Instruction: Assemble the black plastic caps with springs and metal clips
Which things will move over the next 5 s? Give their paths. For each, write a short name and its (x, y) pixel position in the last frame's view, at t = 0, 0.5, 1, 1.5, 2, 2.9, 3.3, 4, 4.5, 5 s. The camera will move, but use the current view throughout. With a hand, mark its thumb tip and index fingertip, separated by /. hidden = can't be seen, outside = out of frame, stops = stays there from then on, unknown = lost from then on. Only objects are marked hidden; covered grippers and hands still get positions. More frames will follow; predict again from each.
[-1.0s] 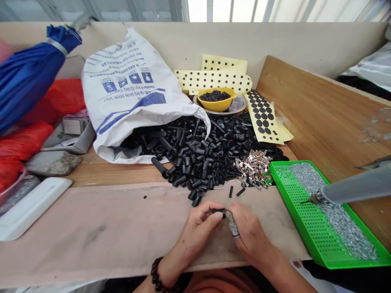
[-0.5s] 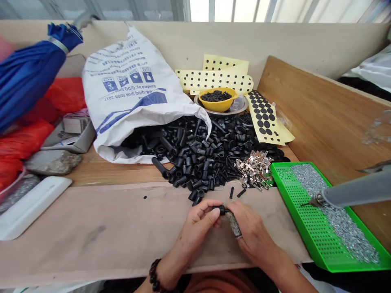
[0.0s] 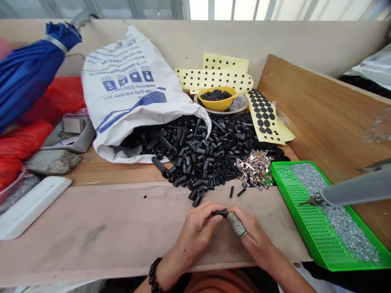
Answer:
black plastic cap: (220, 213) (219, 211) (219, 212) (221, 213) (220, 213) (222, 213) (221, 214) (222, 213) (225, 215) (234, 205)
left hand: (220, 216)/(228, 211) (220, 214)/(225, 207) (215, 210)/(219, 206) (216, 216)/(226, 211) (216, 211)/(224, 211) (218, 214)/(226, 211) (219, 210)/(225, 212) (222, 211)/(224, 209) (223, 214)/(228, 212) (232, 207)/(239, 203)
right hand: (234, 222)/(225, 223) (234, 224)/(222, 218) (234, 225)/(222, 219) (232, 220)/(227, 225) (236, 225)/(223, 224) (233, 225)/(222, 220) (235, 225)/(224, 224) (236, 220)/(228, 224) (235, 221)/(229, 225) (254, 213)/(239, 201)

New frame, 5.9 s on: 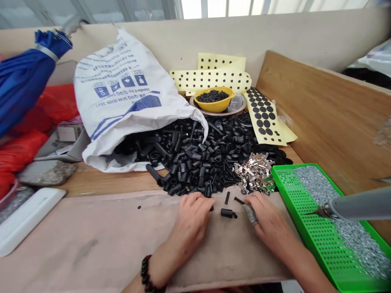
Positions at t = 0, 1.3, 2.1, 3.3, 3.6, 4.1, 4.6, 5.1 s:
black plastic cap: (210, 208) (226, 216) (229, 220) (226, 219) (225, 214) (222, 199) (237, 197) (234, 203)
small metal clip: hidden hidden hidden hidden hidden hidden (243, 191) (237, 198)
left hand: (208, 211)/(218, 204) (229, 217)/(230, 212) (230, 219)/(233, 217) (226, 222)/(230, 218) (226, 218)/(230, 215) (220, 202)/(226, 201) (231, 197)/(234, 203) (233, 199)/(238, 201)
right hand: (261, 216)/(244, 206) (243, 226)/(235, 230) (246, 229)/(236, 230) (243, 230)/(230, 229) (250, 228)/(229, 215) (252, 208)/(239, 204) (265, 210)/(251, 202) (255, 212)/(239, 207)

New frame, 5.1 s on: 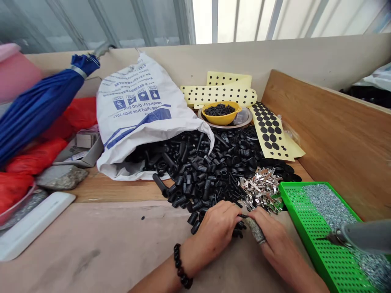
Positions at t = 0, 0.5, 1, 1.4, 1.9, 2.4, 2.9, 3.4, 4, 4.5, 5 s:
black plastic cap: hidden (202, 218) (217, 227) (225, 233) (233, 239) (231, 242) (234, 219) (239, 215) (241, 209) (242, 201) (244, 197)
small metal clip: hidden hidden hidden hidden hidden hidden hidden hidden (247, 204) (248, 200) (251, 194)
left hand: (240, 216)/(244, 218) (206, 219)/(199, 220) (216, 230)/(224, 223) (226, 235)/(232, 230) (227, 245)/(238, 238) (229, 236)/(236, 239) (237, 220)/(245, 220) (241, 217)/(242, 215) (240, 211)/(243, 215) (248, 205)/(252, 203) (252, 198)/(250, 195)
right hand: (262, 232)/(246, 225) (260, 231)/(245, 228) (258, 246)/(238, 238) (256, 251)/(234, 244) (242, 246)/(236, 254) (248, 257)/(233, 248) (254, 232)/(239, 223) (256, 226)/(242, 215) (261, 217)/(249, 205) (261, 208)/(249, 198) (264, 209)/(251, 191)

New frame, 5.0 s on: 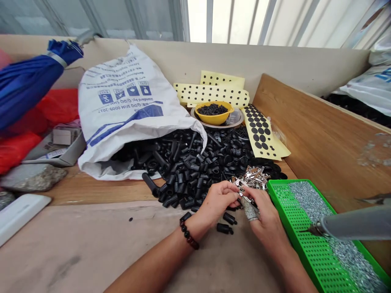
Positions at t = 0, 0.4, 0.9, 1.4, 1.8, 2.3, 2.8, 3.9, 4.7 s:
black plastic cap: (235, 195) (233, 202) (228, 206) (231, 207) stops
black plastic cap: hidden hidden (207, 207) (205, 234) (215, 239) (225, 245) (224, 248) (222, 244) (224, 243)
small metal clip: (241, 192) (236, 200) hidden hidden hidden hidden hidden hidden hidden
left hand: (243, 195)/(241, 192) (235, 196)/(234, 196) (208, 218)/(210, 208) (203, 237)/(209, 229) (216, 244)/(223, 237) (220, 249)/(230, 242) (222, 243)/(228, 244) (223, 248)/(231, 240) (223, 245)/(232, 239)
right hand: (253, 205)/(242, 189) (245, 215)/(234, 209) (240, 221)/(229, 218) (243, 248)/(223, 240) (239, 253)/(222, 250) (233, 243)/(231, 263) (240, 259)/(224, 252) (243, 260)/(229, 255) (241, 254)/(225, 247)

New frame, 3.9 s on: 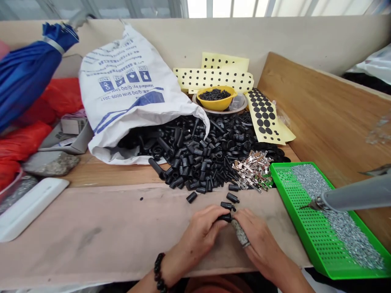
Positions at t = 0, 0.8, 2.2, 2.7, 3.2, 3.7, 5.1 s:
black plastic cap: (225, 218) (226, 217) (228, 208) (226, 206) (227, 209) (225, 210) (226, 216)
left hand: (225, 221)/(233, 215) (225, 218)/(234, 213) (226, 211)/(235, 205) (228, 207)/(235, 205) (228, 208)/(235, 207) (229, 213)/(234, 208) (229, 220)/(235, 216)
right hand: (244, 231)/(231, 228) (242, 226)/(227, 220) (240, 216)/(227, 214) (239, 218)/(225, 212) (241, 222)/(227, 216) (243, 221)/(232, 223) (249, 233)/(233, 229)

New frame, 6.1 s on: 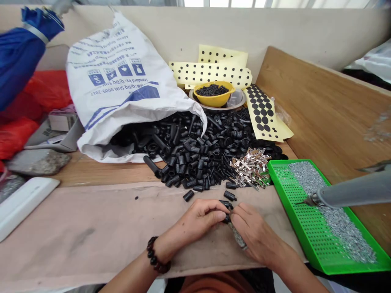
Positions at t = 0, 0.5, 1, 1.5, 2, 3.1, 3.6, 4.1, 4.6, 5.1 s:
left hand: (225, 214)/(232, 217) (228, 220)/(234, 223) (228, 221)/(238, 220) (221, 214)/(228, 211) (220, 220)/(231, 218) (224, 206)/(225, 215) (227, 215)/(228, 215) (227, 215)/(229, 214) (228, 228)/(234, 224) (225, 227)/(232, 223)
right hand: (241, 230)/(230, 230) (239, 232)/(227, 230) (235, 225)/(230, 233) (235, 229)/(219, 223) (231, 224)/(232, 236) (238, 223)/(229, 227) (238, 227)/(231, 231) (239, 230)/(231, 232) (264, 216)/(244, 204) (261, 214)/(244, 204)

